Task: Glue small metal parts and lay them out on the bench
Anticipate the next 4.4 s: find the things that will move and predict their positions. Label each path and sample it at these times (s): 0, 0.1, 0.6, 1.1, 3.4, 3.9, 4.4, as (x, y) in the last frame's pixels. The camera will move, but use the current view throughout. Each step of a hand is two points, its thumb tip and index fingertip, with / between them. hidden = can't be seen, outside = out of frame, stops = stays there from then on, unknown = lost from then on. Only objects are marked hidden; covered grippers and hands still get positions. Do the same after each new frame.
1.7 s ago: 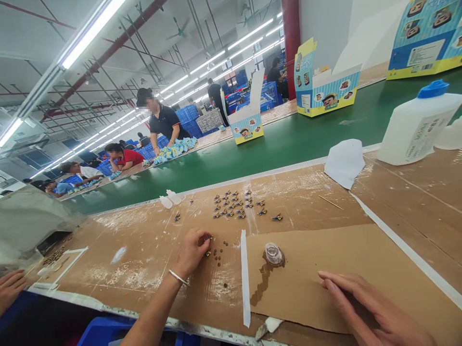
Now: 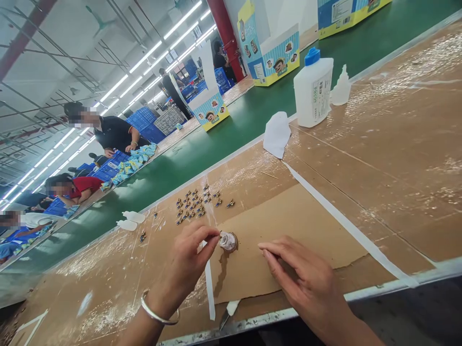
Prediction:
small metal part: (221, 236) (222, 235) (223, 236) (224, 236) (190, 291) stops
left hand: (217, 236)/(220, 238) (218, 236)/(221, 238) (220, 236)/(222, 238) (220, 235)/(223, 239) (186, 298)/(186, 294) (187, 295)/(188, 292) (189, 292)/(192, 291)

